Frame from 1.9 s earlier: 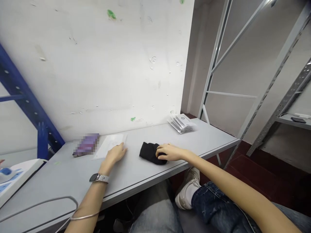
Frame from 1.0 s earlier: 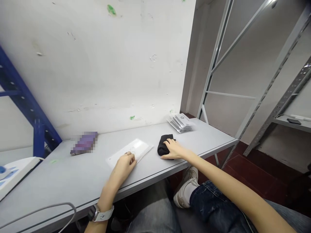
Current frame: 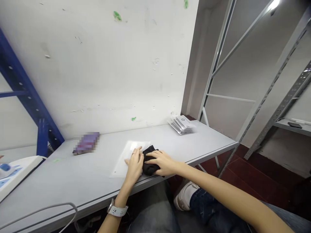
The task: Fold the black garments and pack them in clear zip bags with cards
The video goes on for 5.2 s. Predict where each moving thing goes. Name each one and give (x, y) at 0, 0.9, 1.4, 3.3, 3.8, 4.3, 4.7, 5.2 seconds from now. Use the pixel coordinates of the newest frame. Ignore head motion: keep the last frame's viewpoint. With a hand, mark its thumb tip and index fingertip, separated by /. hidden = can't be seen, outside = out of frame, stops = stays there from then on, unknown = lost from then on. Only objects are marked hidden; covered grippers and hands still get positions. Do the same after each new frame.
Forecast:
black garment: (150, 161) (162, 156) hidden hidden (159, 148) hidden hidden hidden
clear zip bag with card: (130, 159) (141, 158) (148, 155) (146, 147) (148, 148) (148, 150) (149, 153) (151, 156)
left hand: (142, 154)/(145, 157) (155, 157)/(156, 150) (158, 159)/(161, 150) (148, 165)/(148, 162) (145, 163)/(144, 169) (126, 162)/(127, 167) (150, 149)/(151, 143) (151, 152)/(151, 144)
right hand: (154, 171)/(145, 162) (153, 166)/(147, 154) unknown

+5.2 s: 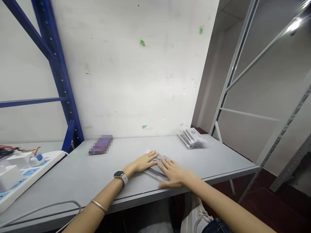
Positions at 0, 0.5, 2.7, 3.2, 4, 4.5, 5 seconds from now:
clear zip bag with card: (157, 167) (162, 176) (193, 133) (193, 133) (195, 133) (161, 149) (156, 154)
left hand: (158, 162)/(159, 154) (161, 164)/(165, 157) (155, 158)/(156, 153) unknown
right hand: (158, 187)/(157, 164) (169, 184)/(161, 179) unknown

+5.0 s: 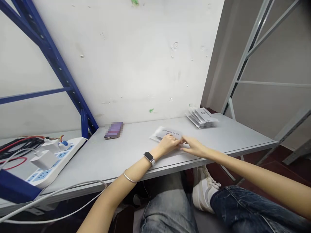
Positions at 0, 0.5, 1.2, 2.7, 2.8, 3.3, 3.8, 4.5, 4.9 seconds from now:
black garment: hidden hidden hidden (179, 145) (182, 147) (185, 148) (183, 141) (188, 138) (180, 140)
clear zip bag with card: (165, 135) (168, 135) (173, 133) (171, 138) (172, 138) (167, 138) (134, 131) (132, 130) (132, 130)
left hand: (180, 144)/(178, 145) (179, 142)/(177, 144) (157, 136)/(158, 138) (176, 152)/(180, 138) (176, 153)/(180, 139) (169, 151)/(171, 137) (146, 135)/(141, 133) (160, 132)/(161, 130) (168, 130)/(169, 125)
right hand: (182, 149)/(180, 145) (181, 143)/(182, 146) (191, 142)/(189, 143) (186, 145)/(182, 145) (190, 145)/(187, 147) (193, 144)/(191, 147) (189, 140)/(191, 140) (192, 137)/(194, 130) (183, 133)/(181, 125)

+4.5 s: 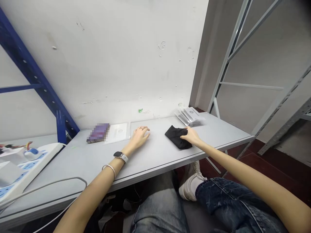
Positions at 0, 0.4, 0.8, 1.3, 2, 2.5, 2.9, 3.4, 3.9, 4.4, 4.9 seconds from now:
black garment: (178, 137) (169, 140) (170, 138) (167, 140) hidden (168, 142) (161, 133) (159, 130) (158, 127) stops
clear zip bag with card: (193, 114) (193, 114) (193, 114) (193, 114) (193, 114) (193, 114) (193, 114) (193, 114) (193, 114) (194, 116) (186, 119)
left hand: (149, 133)/(150, 131) (157, 130)/(158, 125) (169, 145)/(172, 141) (145, 130)/(144, 130) (143, 131)/(144, 137) (147, 150)/(151, 145) (146, 144)/(148, 136) (141, 138)/(144, 133) (144, 138)/(144, 132) (144, 138)/(144, 132) (151, 133)/(150, 118)
right hand: (181, 136)/(183, 130) (172, 133)/(170, 125) (178, 141)/(177, 138) (189, 136)/(184, 130) (193, 129)/(191, 132) (184, 142)/(182, 141) (180, 136)/(179, 137) (182, 137)/(181, 131) (193, 130)/(190, 126) (193, 125)/(189, 123) (183, 119)/(177, 116)

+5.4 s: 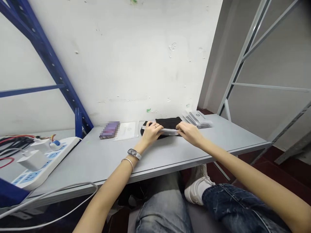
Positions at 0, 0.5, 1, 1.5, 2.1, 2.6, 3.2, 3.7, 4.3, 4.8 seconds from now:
clear zip bag with card: (164, 131) (160, 132) (158, 131) (170, 127) (167, 128) (167, 129) (168, 135) (181, 145) (157, 140) (129, 134)
black garment: hidden hidden hidden hidden hidden hidden hidden (177, 144) (181, 150) (183, 151)
left hand: (163, 131)/(164, 129) (169, 134)/(170, 131) (170, 133)/(170, 136) (152, 123)/(153, 125) (154, 123)/(154, 125) (156, 125)/(157, 126) (161, 136)/(163, 137) (163, 148)/(169, 140) (136, 148)/(144, 137) (126, 136)/(125, 140)
right hand: (178, 130)/(176, 130) (173, 134)/(177, 137) (175, 132)/(173, 135) (191, 123)/(188, 124) (183, 127)/(179, 128) (178, 130)/(175, 131) (177, 137)/(175, 137) (184, 140)/(180, 142) (189, 143)/(182, 142) (185, 141)/(179, 143)

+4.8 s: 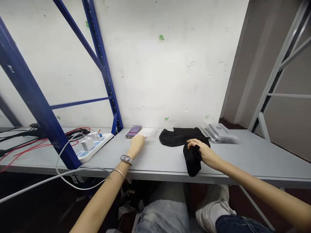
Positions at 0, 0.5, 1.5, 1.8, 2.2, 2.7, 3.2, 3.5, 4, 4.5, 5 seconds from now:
black garment: (192, 159) (193, 159) (182, 157) (180, 156) (184, 162) (173, 155) (178, 161) (181, 157) (184, 118) (183, 135) (179, 136)
left hand: (145, 137)/(144, 140) (153, 142)/(154, 137) (175, 163)/(178, 149) (158, 160)/(165, 156) (173, 158)/(177, 150) (144, 146)/(149, 142) (153, 155)/(155, 149) (156, 148)/(150, 150) (162, 122)/(163, 121) (167, 145)/(170, 141) (163, 147)/(166, 143)
right hand: (195, 149)/(189, 150) (198, 151)/(186, 154) (187, 149)/(181, 151) (205, 152)/(197, 156) (190, 154)/(186, 147) (198, 148)/(198, 147) (202, 150)/(199, 149) (207, 140)/(208, 143) unknown

